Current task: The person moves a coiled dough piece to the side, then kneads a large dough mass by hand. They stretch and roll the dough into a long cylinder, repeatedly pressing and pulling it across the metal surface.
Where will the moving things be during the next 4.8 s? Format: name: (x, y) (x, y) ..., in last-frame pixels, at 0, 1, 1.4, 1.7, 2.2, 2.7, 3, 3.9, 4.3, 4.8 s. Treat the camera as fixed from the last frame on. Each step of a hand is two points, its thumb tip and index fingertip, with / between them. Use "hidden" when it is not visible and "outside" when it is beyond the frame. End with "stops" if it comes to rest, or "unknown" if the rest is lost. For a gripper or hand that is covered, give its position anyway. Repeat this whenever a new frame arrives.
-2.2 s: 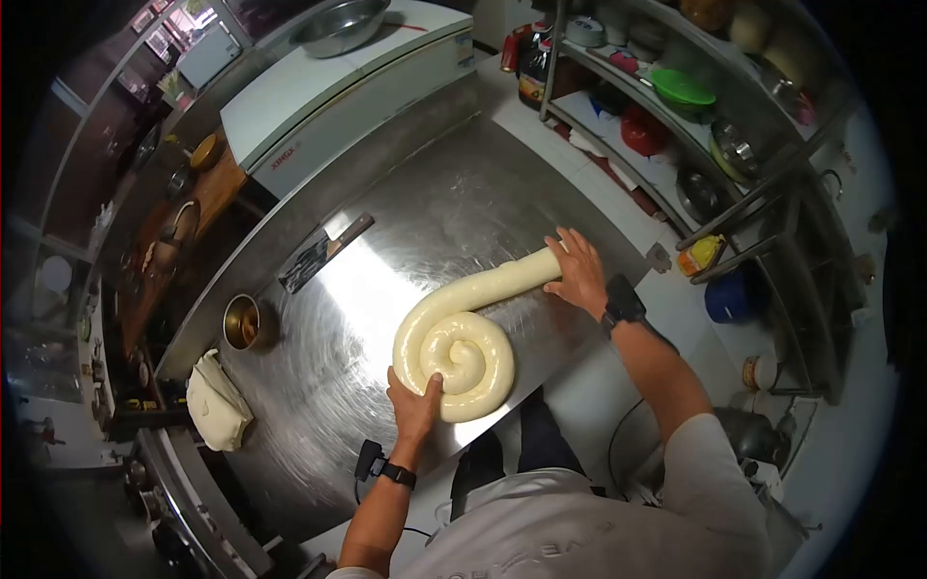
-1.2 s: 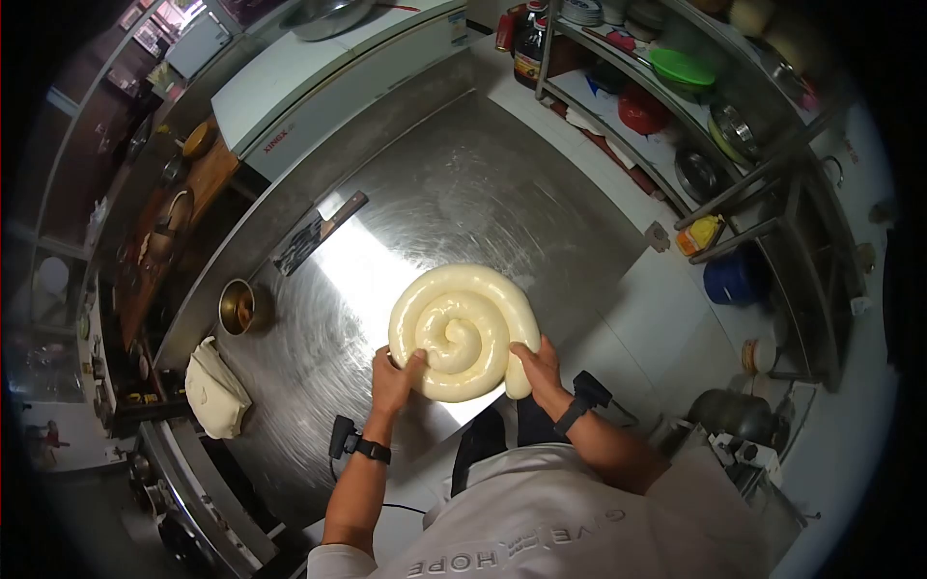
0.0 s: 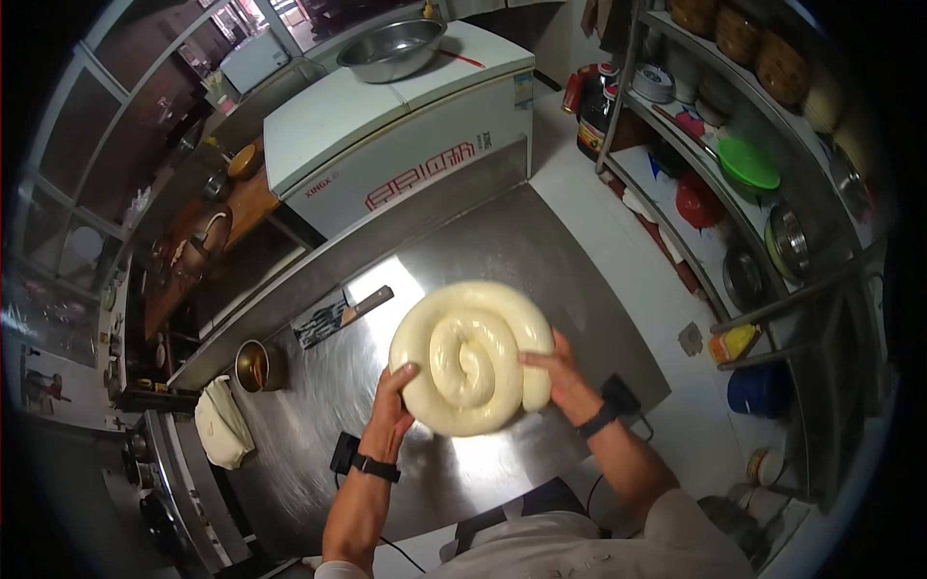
coiled dough spiral: (469, 358) (462, 263) stops
large dough mass: (222, 423) (222, 423) (222, 423) (222, 423) (222, 423) (223, 425) (225, 423) (227, 425) (219, 452) (226, 448)
left hand: (413, 364)/(424, 347) (297, 491)/(284, 484) (197, 541)/(190, 539) (152, 523)/(142, 521) (202, 429)/(186, 401) (214, 423)/(215, 386) (214, 414)/(216, 392) (216, 414)/(219, 386) (212, 478)/(203, 461) (209, 463)/(200, 443)
right hand: (516, 355)/(520, 326) (509, 266)/(527, 234) (503, 432)/(521, 405) (413, 491)/(426, 469) (257, 473)/(271, 446) (225, 452)/(240, 431) (235, 446)/(248, 424) (236, 435)/(247, 418) (239, 445)/(241, 430) (253, 446)/(248, 432)

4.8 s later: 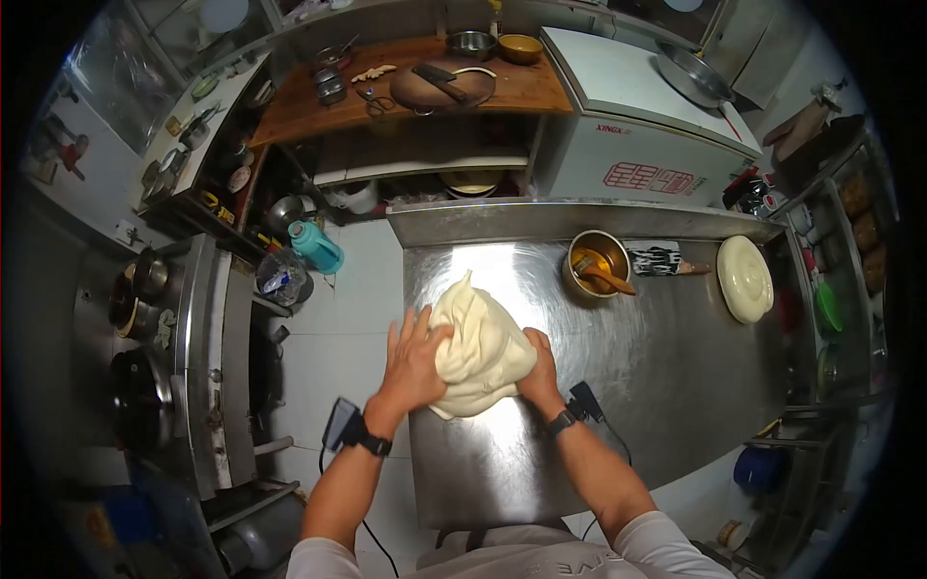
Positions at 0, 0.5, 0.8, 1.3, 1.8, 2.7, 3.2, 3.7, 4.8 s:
large dough mass: (477, 349) (478, 406) (481, 423) (509, 427) (625, 420) (623, 414) (634, 411) (645, 420) (654, 447)
left hand: (434, 366)/(449, 329) (460, 453)/(469, 440) (466, 472)/(466, 470) (492, 468)/(470, 455) (516, 432)/(508, 414) (440, 356)/(431, 329) (621, 441)/(626, 418) (651, 385)/(647, 359) (643, 451)/(626, 439)
right hand: (508, 357)/(516, 336) (514, 392)/(530, 379) (525, 413)/(537, 403) (564, 413)/(569, 401) (665, 411)/(672, 383) (631, 417)/(651, 387) (628, 422)/(650, 386) (628, 431)/(661, 374) (658, 479)/(664, 442)

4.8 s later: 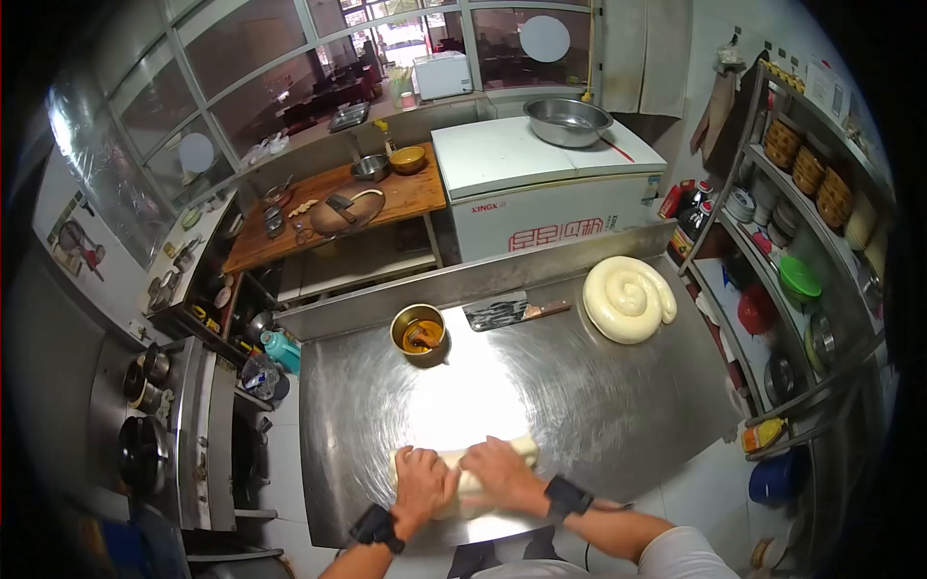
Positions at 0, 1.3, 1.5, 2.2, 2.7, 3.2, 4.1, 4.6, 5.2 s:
large dough mass: (463, 473) (456, 479) (450, 448) (458, 485) (447, 431) (450, 468) (446, 457) (439, 428) (447, 437)
left hand: (456, 477)/(440, 466) (463, 491)/(458, 485) (449, 429)/(441, 427) (469, 496)/(460, 487) (451, 393)/(442, 388) (476, 460)/(470, 456) (488, 460)/(481, 467) (485, 393)/(478, 404) (502, 422)/(494, 422)
right hand: (465, 503)/(462, 466) (456, 493)/(449, 466) (444, 432)/(443, 422) (467, 505)/(460, 487) (448, 401)/(451, 387) (480, 480)/(471, 457) (484, 472)/(476, 451) (481, 408)/(487, 394) (500, 436)/(501, 422)

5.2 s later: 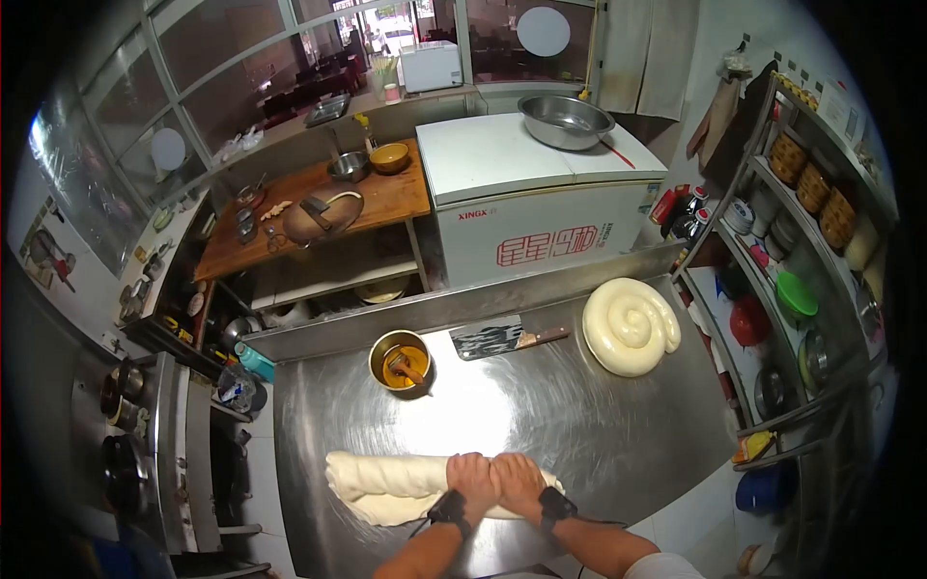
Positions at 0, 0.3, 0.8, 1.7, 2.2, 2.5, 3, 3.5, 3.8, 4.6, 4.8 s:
large dough mass: (435, 485) (433, 472) (439, 492) (443, 498) (438, 472) (443, 498) (442, 468) (447, 487) (445, 470) (452, 468) (437, 467)
left hand: (494, 469)/(486, 468) (494, 426)/(486, 438) (507, 492)/(500, 493) (513, 507)/(507, 503) (519, 436)/(509, 445) (514, 525)/(508, 523) (528, 428)/(519, 438) (522, 498)/(515, 498) (536, 453)/(528, 456) (539, 462)/(530, 465) (544, 445)/(535, 456)
right hand: (492, 482)/(493, 468) (493, 435)/(502, 418) (504, 497)/(504, 483) (507, 521)/(512, 499) (515, 456)/(526, 447) (517, 538)/(517, 513) (527, 455)/(532, 441) (521, 514)/(524, 495) (530, 467)/(534, 457) (538, 479)/(540, 466) (533, 472)/(542, 451)

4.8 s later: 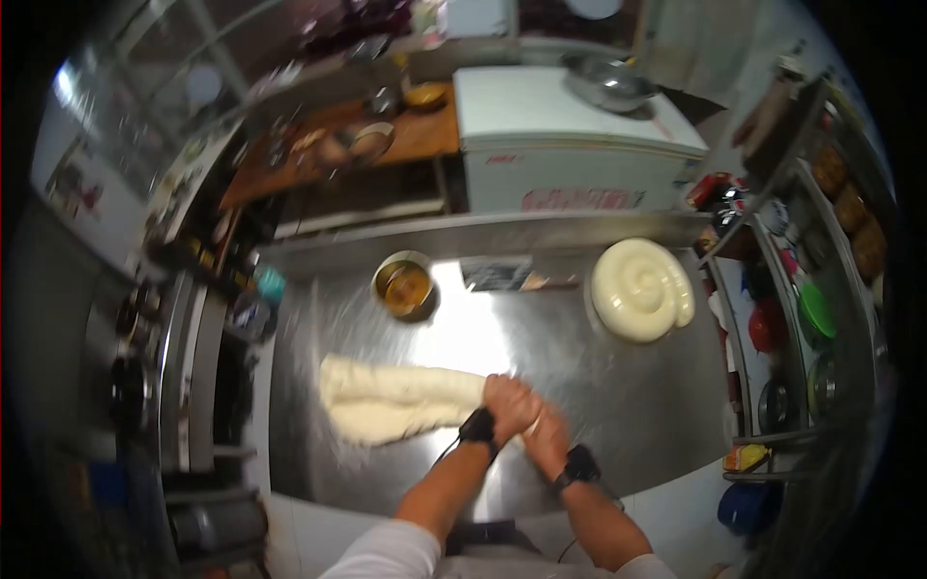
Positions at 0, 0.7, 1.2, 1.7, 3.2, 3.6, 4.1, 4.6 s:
large dough mass: (423, 398) (424, 401) (497, 479) (522, 472) (520, 461) (512, 438) (513, 479) (497, 439)
left hand: (532, 393)/(521, 404) (352, 393)/(329, 372) (407, 485)/(394, 478) (495, 477)/(484, 465) (472, 460)/(466, 458) (463, 394)/(455, 403) (465, 506)/(457, 494) (444, 405)/(437, 411)
right hand: (518, 422)/(531, 402) (517, 426)/(533, 402) (618, 458)/(623, 423) (489, 505)/(488, 464) (479, 471)/(475, 453) (473, 413)/(473, 408) (460, 509)/(453, 489) (447, 417)/(452, 418)

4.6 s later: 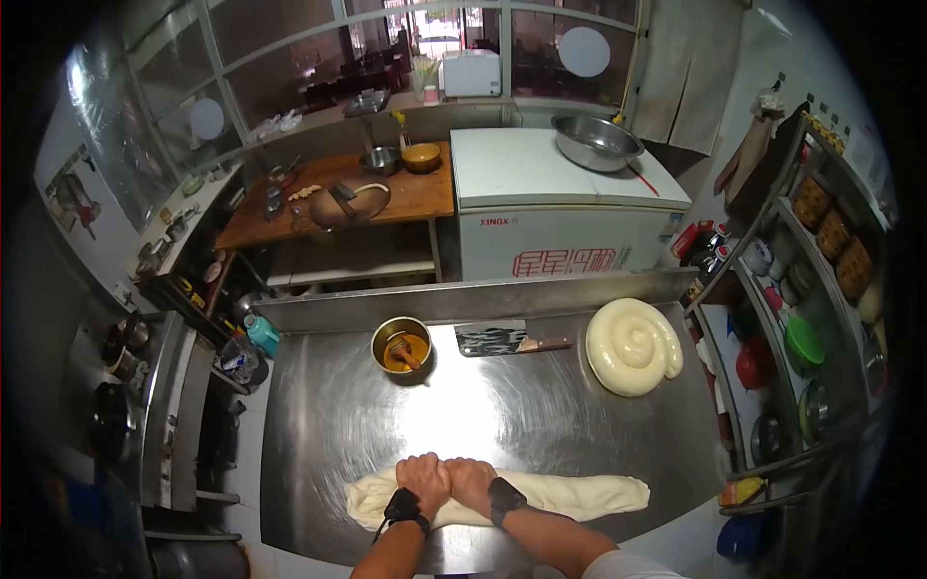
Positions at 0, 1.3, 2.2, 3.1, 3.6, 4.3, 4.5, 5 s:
large dough mass: (495, 495) (475, 506) (473, 495) (453, 493) (448, 516) (455, 516) (458, 518) (450, 494)
left hand: (442, 464)/(435, 470) (414, 493)/(402, 489) (400, 461)/(388, 461) (385, 443)/(376, 450) (347, 497)/(339, 502) (346, 504)/(342, 504) (358, 512)/(351, 503) (360, 449)/(356, 453)
right hand: (446, 476)/(451, 477) (410, 513)/(417, 497) (393, 478)/(403, 471) (376, 461)/(388, 462) (352, 507)/(358, 497) (350, 521)/(355, 505) (351, 518)/(352, 500) (353, 455)/(366, 441)

